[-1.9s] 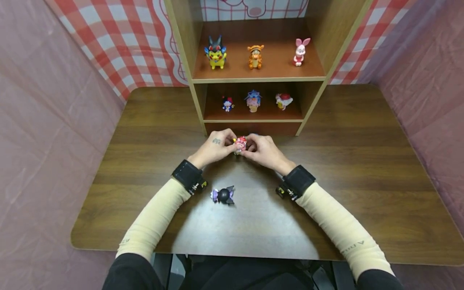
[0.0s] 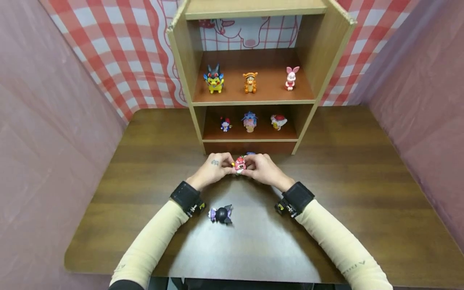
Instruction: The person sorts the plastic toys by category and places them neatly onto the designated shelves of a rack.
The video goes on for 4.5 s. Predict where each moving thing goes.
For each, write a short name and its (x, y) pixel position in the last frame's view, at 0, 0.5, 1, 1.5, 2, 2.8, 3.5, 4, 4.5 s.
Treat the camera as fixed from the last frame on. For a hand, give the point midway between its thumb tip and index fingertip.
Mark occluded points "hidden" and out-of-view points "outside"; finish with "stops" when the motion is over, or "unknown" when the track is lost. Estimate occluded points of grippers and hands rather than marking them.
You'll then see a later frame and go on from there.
pink bear ice-cream figurine: (239, 166) (239, 166) (242, 163) (245, 156) (248, 144) (249, 122) (250, 91) (249, 68) (252, 38)
left hand: (240, 169) (241, 170) (243, 166) (245, 158) (247, 146) (249, 123) (249, 95) (248, 71) (250, 43)
right hand: (245, 168) (245, 169) (247, 167) (249, 159) (251, 147) (253, 125) (254, 96) (254, 73) (256, 46)

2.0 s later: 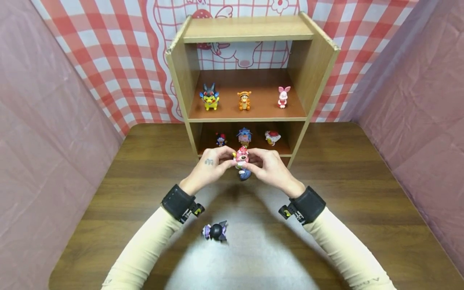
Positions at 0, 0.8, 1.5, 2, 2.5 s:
pink bear ice-cream figurine: (242, 158) (243, 136) (243, 107) (243, 87) (245, 60)
left hand: (242, 159) (243, 138) (242, 111) (242, 89) (243, 64)
right hand: (245, 160) (247, 139) (248, 112) (248, 91) (249, 66)

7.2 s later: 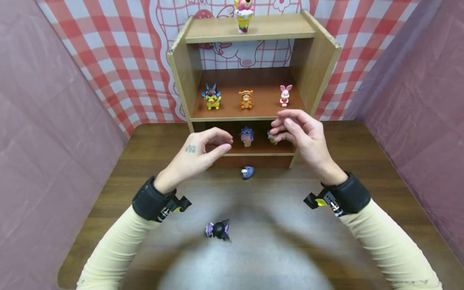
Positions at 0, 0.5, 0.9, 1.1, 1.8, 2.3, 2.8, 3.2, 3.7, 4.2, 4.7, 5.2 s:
left hand: (236, 144) (237, 164) (243, 170) (246, 170) (251, 172) (250, 176) (250, 178) (248, 178) (243, 179) (246, 177) (246, 173) (247, 164)
right hand: (284, 118) (275, 145) (266, 159) (261, 165) (255, 171) (254, 171) (253, 172) (252, 172) (249, 172) (252, 175) (253, 171) (255, 162)

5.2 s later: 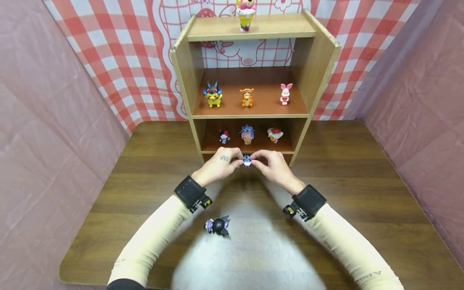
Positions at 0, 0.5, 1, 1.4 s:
blue Eeyore figurine: (246, 160) (250, 146) (256, 121) hidden
left hand: (247, 162) (250, 147) (255, 122) unknown
right hand: (255, 160) (259, 145) (265, 120) unknown

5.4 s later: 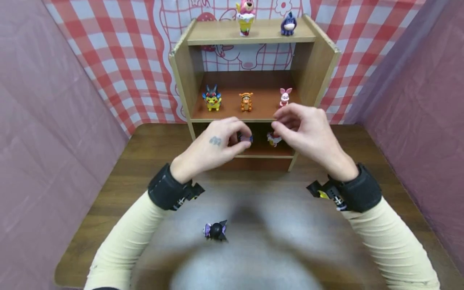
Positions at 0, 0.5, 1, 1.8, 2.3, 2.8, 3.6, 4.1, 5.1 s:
black and purple Kuromi figurine: (215, 231) (215, 231) (215, 231) (222, 221) (226, 217) (235, 211) (239, 202) (238, 201) (237, 195)
left hand: (255, 139) (229, 179) (225, 221) (227, 217) (231, 211) (239, 205) (242, 199) (241, 196) (240, 190)
right hand: (278, 121) (262, 165) (243, 199) (231, 215) (236, 212) (246, 208) (250, 197) (249, 198) (247, 192)

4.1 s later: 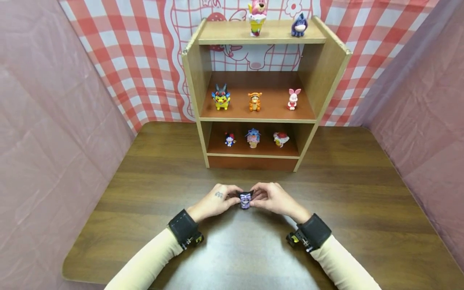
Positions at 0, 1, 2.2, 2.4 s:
black and purple Kuromi figurine: (245, 200) (244, 193) (235, 111) (234, 87)
left hand: (247, 196) (246, 190) (231, 110) (230, 87)
right hand: (254, 198) (253, 192) (246, 110) (246, 87)

